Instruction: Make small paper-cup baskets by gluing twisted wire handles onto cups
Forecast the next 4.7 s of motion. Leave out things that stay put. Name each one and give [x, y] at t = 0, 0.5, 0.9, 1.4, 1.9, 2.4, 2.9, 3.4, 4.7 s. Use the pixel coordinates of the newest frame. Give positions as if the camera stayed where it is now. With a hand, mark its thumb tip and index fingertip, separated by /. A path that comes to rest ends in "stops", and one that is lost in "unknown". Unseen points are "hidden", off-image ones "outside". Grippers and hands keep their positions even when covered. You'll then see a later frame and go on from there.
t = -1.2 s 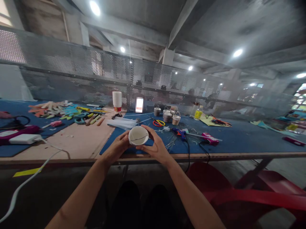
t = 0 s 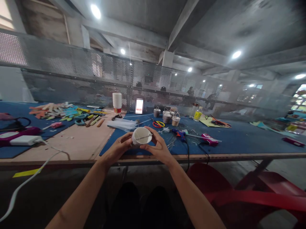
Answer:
twine-wrapped cup basket with wire handle: [142, 137] [142, 136] [141, 135] [141, 134] [140, 134] [140, 133] [140, 133] [142, 127] [145, 119]
left hand: [133, 139]/[140, 132] [134, 140]/[140, 132] [134, 140]/[140, 131] [133, 139]/[139, 134] [133, 137]/[138, 135] [132, 136]/[137, 136] [132, 136]/[137, 135] [135, 131]/[141, 131] [142, 120]/[143, 117]
right hand: [142, 149]/[145, 128] [142, 147]/[146, 127] [142, 145]/[145, 126] [143, 139]/[145, 124] [142, 134]/[144, 126] [140, 137]/[144, 124] [139, 139]/[144, 125] [142, 130]/[146, 118] [143, 119]/[147, 114]

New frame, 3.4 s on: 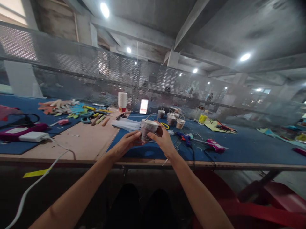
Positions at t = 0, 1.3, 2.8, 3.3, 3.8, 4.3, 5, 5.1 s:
twine-wrapped cup basket with wire handle: [148, 130] [151, 121] stops
left hand: [141, 134]/[147, 134] [148, 122]/[148, 118] [149, 125]/[146, 116] [149, 125]/[146, 114] [150, 126]/[147, 115] [150, 127]/[148, 116] stops
right hand: [149, 134]/[153, 121] [149, 121]/[153, 115] [147, 124]/[154, 113] [153, 119]/[156, 111] [157, 116]/[156, 112] [157, 116]/[156, 113] [159, 115]/[157, 114] [159, 115]/[157, 113]

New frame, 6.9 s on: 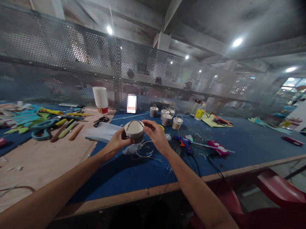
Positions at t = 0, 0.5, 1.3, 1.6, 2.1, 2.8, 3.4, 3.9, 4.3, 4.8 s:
twine-wrapped cup basket with wire handle: [135, 132] [133, 132] [132, 133] [132, 133] [132, 133] [133, 135] [135, 135] [139, 132] [154, 114] [152, 113]
left hand: [138, 139]/[138, 125] [140, 139]/[136, 126] [139, 139]/[136, 125] [140, 139]/[136, 125] [140, 140]/[137, 126] [141, 141]/[138, 128] [142, 143]/[140, 130] [142, 144]/[137, 124] [136, 138]/[137, 127] [136, 139]/[139, 130]
right hand: [144, 128]/[142, 122] [142, 131]/[141, 124] [144, 132]/[141, 126] [143, 133]/[141, 129] [143, 132]/[140, 130] [143, 131]/[140, 128] [139, 135]/[141, 123] [137, 136]/[144, 120] [154, 113]/[162, 107] [150, 111]/[157, 108]

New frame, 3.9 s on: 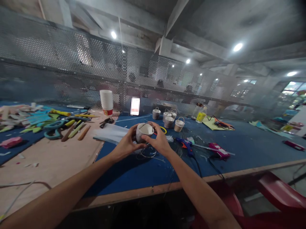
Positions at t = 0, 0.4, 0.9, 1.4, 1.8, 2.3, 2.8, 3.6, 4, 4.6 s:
twine-wrapped cup basket with wire handle: [144, 133] [158, 117] stops
left hand: [146, 145]/[142, 125] [141, 139]/[142, 128] [141, 140]/[143, 132] [141, 140]/[144, 133] [140, 140]/[144, 134] [141, 140]/[144, 134] [142, 142]/[146, 137] [139, 143]/[146, 138] stops
right hand: [143, 137]/[149, 122] [158, 115]/[165, 110] [153, 114]/[159, 111] [155, 115]/[161, 113] [155, 116]/[161, 113] [155, 115]/[163, 110] [151, 112]/[148, 108] [138, 106]/[135, 104] [138, 106]/[135, 103] [140, 103]/[137, 101]

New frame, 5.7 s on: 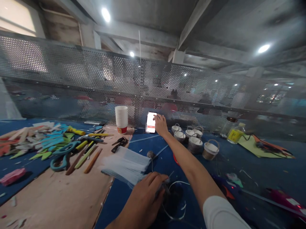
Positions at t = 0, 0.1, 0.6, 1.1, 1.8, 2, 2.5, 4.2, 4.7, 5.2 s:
red and white paper cup: hidden hidden hidden hidden hidden hidden hidden [124, 115] [124, 113] [128, 142]
left hand: [161, 189]/[170, 179] [161, 189]/[170, 180] [162, 189]/[171, 180] [162, 189]/[171, 180] [162, 190]/[171, 181] [162, 190]/[171, 181] [162, 190]/[171, 180] [124, 111]/[123, 113] [128, 106]/[122, 108] unknown
right hand: [157, 122]/[153, 120] [158, 121]/[154, 119] [159, 121]/[155, 119] [152, 131]/[148, 130] [155, 126]/[151, 125] [157, 126]/[153, 124] [158, 126]/[154, 123] [162, 211]/[154, 202] [164, 209]/[156, 198] [165, 192]/[161, 183]

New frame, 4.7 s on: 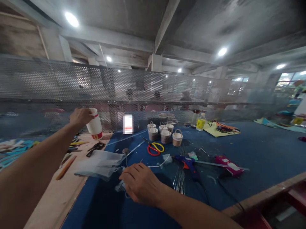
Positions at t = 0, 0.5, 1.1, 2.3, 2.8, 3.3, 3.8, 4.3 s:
red and white paper cup: [93, 119] [94, 142] [97, 203] [91, 203] [85, 218] outside stops
small brown twine ball: [126, 151] [126, 151] [142, 153] [152, 146] [154, 188] [153, 193] [158, 188] [161, 186]
right hand: [126, 186]/[120, 179] [129, 174]/[126, 169] [141, 160]/[140, 157] [144, 160]/[146, 150] [153, 213]/[152, 196] [152, 222]/[152, 204] [154, 218]/[156, 196] [159, 207]/[159, 193]

